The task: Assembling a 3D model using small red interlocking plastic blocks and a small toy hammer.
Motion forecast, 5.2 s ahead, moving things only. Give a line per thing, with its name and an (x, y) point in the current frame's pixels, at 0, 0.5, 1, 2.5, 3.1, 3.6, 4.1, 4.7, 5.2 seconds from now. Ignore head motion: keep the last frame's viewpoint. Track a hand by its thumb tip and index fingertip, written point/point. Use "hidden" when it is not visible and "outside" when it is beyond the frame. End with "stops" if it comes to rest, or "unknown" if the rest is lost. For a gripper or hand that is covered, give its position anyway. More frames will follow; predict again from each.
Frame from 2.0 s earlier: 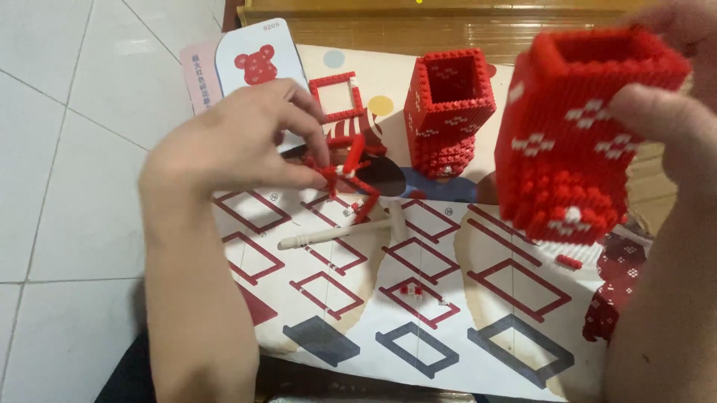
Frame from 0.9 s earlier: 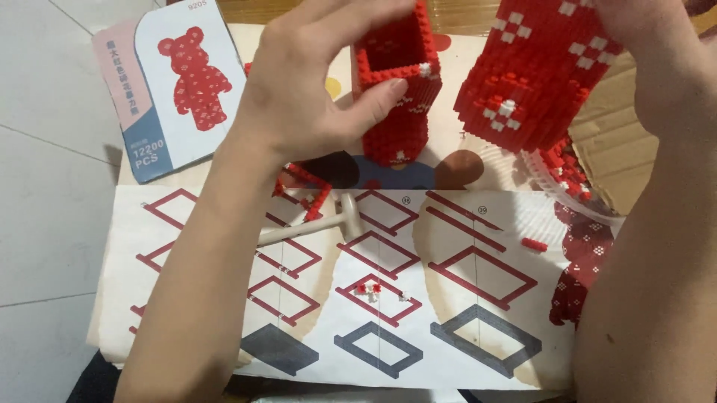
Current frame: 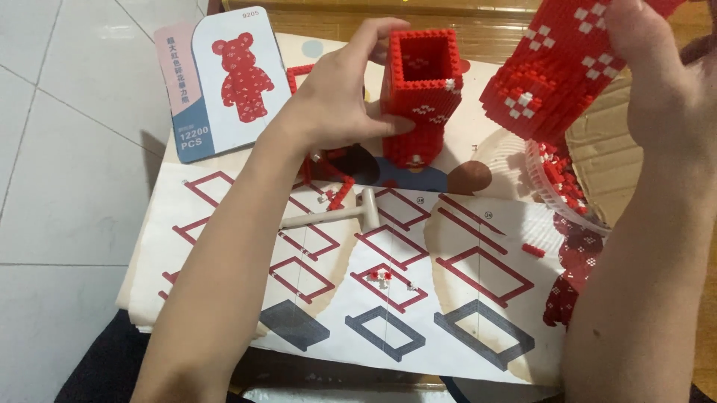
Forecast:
red block bear leg with white flowers: (563, 65) (525, 62) (489, 89) (487, 93) stops
red block bear leg with white flowers: (420, 95) (414, 96) (400, 88) (399, 93) (384, 96) (386, 96) (391, 98) (385, 109) (389, 103)
left hand: (398, 138)/(403, 27) (390, 128)/(382, 7) (366, 118)/(373, 15) (380, 151)/(378, 40) (357, 157)/(362, 40) (377, 161)/(380, 38) (386, 161)/(385, 38) (391, 136)/(372, 38) (358, 47)/(372, 29)
right hand: (626, 5)/outside (549, 46)/(577, 9) (507, 88)/(527, 27) (546, 115)/(543, 38) (483, 108)/outside (417, 101)/(401, 59) (471, 200)/(453, 213) (412, 211)/(404, 204) (402, 203)/(398, 192)

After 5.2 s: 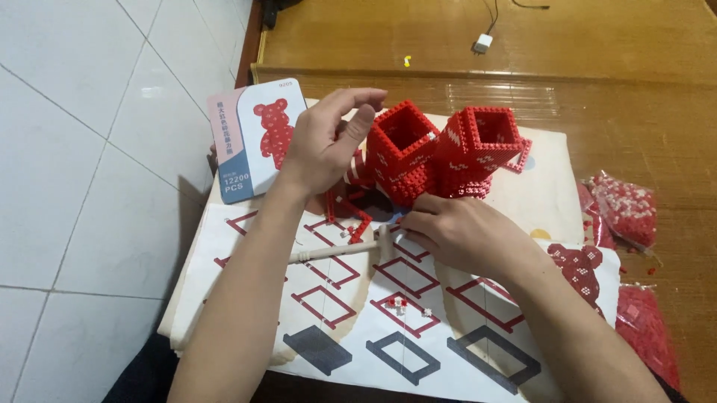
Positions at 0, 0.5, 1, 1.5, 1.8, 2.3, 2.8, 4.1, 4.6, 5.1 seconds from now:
red block bear leg with white flowers: (402, 152) (402, 151) (401, 153) (400, 145) (402, 146) (442, 171) (446, 186) (453, 187) (461, 202) (474, 202)
left hand: (378, 110)/(388, 95) (413, 169)/(394, 102) (413, 169)/(394, 105) (392, 205)/(388, 97) (382, 197)/(400, 94) (439, 239)/(423, 100) (436, 257)/(429, 136) (421, 148)/(439, 137) (420, 212)/(452, 138) (451, 297)/(474, 131)
right hand: (413, 236)/(409, 227) (403, 239)/(403, 229) (411, 208)/(412, 204) (388, 176)/(415, 134) (399, 162)/(414, 133) (464, 192)/(471, 145) (474, 196)/(476, 126) (468, 186)/(480, 133) (499, 189)/(494, 137) (530, 171)/(518, 126)

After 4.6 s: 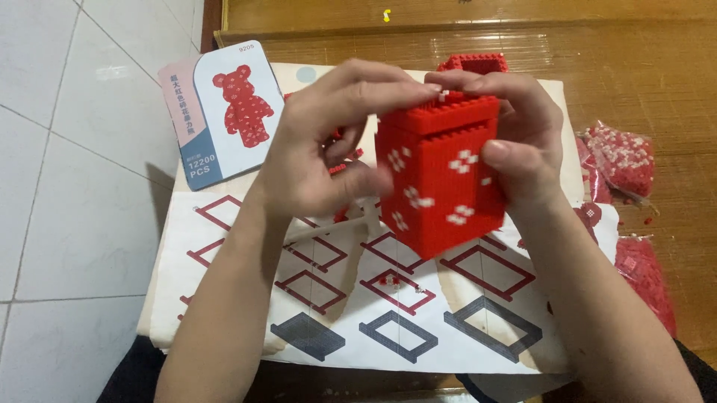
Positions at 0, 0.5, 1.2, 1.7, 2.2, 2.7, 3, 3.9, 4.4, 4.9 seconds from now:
red block bear leg with white flowers: (441, 174) (459, 171) (456, 166) (449, 165) (435, 182) (435, 193) (432, 170) (419, 182) (421, 180) (423, 159)
square ring of red blocks: hidden hidden hidden (462, 107) (389, 82) (330, 128) stops
left hand: (391, 190)/(427, 97) (437, 278)/(450, 85) (451, 223)/(455, 102) (431, 253)/(442, 103) (367, 115)/(376, 39) (372, 166)/(364, 107) (406, 194)/(411, 171) (388, 221)/(380, 147) (390, 212)/(388, 143) (381, 191)/(389, 118)
right hand: (485, 155)/(477, 93) (520, 132)/(504, 78) (488, 239)/(502, 72) (468, 232)/(485, 77) (467, 241)/(450, 70) (475, 256)/(435, 85) (448, 231)/(430, 88) (403, 204)/(419, 146) (398, 199)/(420, 143) (385, 184)/(438, 112)

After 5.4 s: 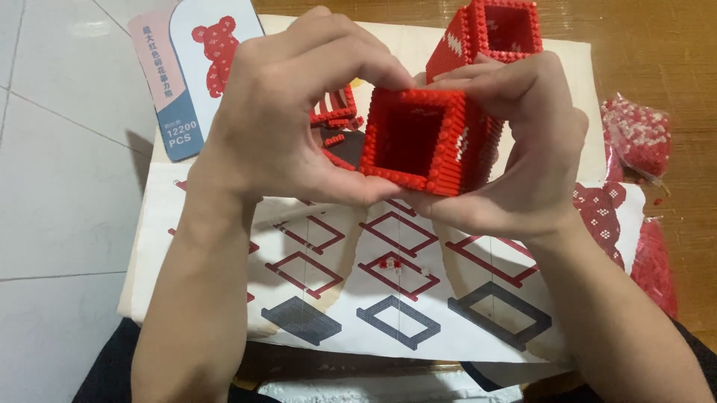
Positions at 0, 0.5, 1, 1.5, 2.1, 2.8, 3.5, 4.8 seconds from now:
red block bear leg with white flowers: (429, 143) (419, 138) (453, 143) (469, 145) (405, 145) stops
thin red block strips: hidden (324, 27) (295, 50) (296, 35) (298, 45) (301, 55) stops
left hand: (398, 176)/(405, 90) (349, 66)/(314, 10) (322, 70)/(274, 37) (327, 51)/(273, 17) (351, 142)/(325, 73) (325, 118)/(321, 106) (320, 96)/(315, 98) (178, 2)/outside
right hand: (407, 184)/(473, 90) (409, 181)/(466, 76) (538, 90)/(476, 64) (505, 130)/(520, 82) (403, 160)/(435, 92) outside (549, 183)/(576, 152) (660, 154)/outside

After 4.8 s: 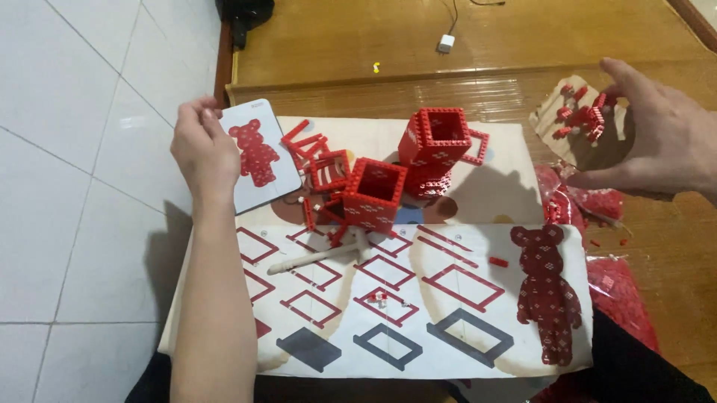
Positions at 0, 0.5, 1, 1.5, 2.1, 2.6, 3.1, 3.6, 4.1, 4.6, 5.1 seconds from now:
red block bear leg with white flowers: (373, 196) (373, 196) (373, 196) (373, 196) (366, 200) (374, 202) (374, 202) (362, 177) (360, 186) (353, 201) (388, 201)
brown cardboard piece holding loose bricks: (580, 123) (481, 215) (482, 248) stops
left hand: (209, 115)/(218, 107) (219, 123)/(213, 111) (226, 122)/(217, 107) (243, 115)/(234, 102) (340, 229)/(365, 152) (333, 190)/(333, 120) (351, 241)/(357, 143) (329, 166)/(354, 112) (314, 177)/(362, 118) (332, 134)/(391, 128) (345, 145)/(404, 147)
right hand: (574, 192)/(611, 63) (499, 270)/(475, 152) (604, 164)/(619, 132) (458, 235)/(455, 226) (458, 230)/(442, 216) (423, 151)/(423, 136) (476, 114)/(493, 117) (449, 127)/(448, 122) (380, 212)/(399, 203) (523, 151)/(483, 170) (385, 235)/(444, 207)

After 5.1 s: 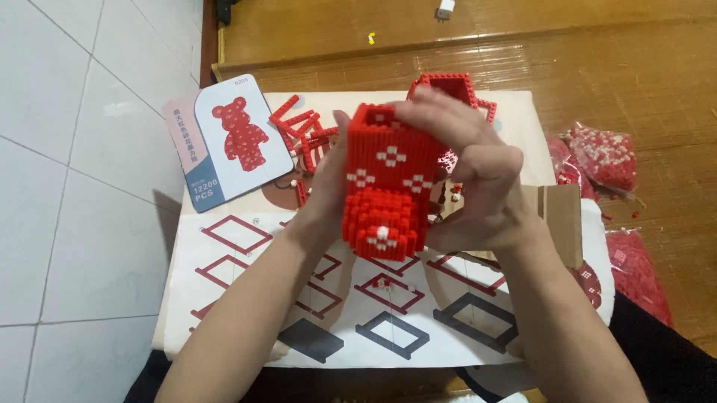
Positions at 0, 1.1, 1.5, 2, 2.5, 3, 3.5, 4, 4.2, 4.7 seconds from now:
red block bear leg with white flowers: (389, 179) (381, 177) (374, 165) (383, 181) (367, 193) (383, 205) (385, 208) (358, 199) (360, 169) (393, 141)
left hand: (340, 118)/(404, 121) (388, 218)/(364, 91) (334, 220)/(374, 92) (342, 219)/(384, 108) (400, 200)/(386, 151) (405, 165)/(405, 145) (389, 157)/(406, 133) (329, 141)/(350, 124) (295, 99)/(303, 75) (317, 161)/(335, 119)
right hand: (386, 216)/(450, 182) (404, 221)/(503, 152) (394, 201)/(472, 161) (388, 235)/(455, 169) (376, 229)/(421, 180) (362, 219)/(378, 154) (357, 219)/(387, 128) (334, 210)/(362, 146) (334, 196)/(364, 165) (357, 164)/(396, 178)

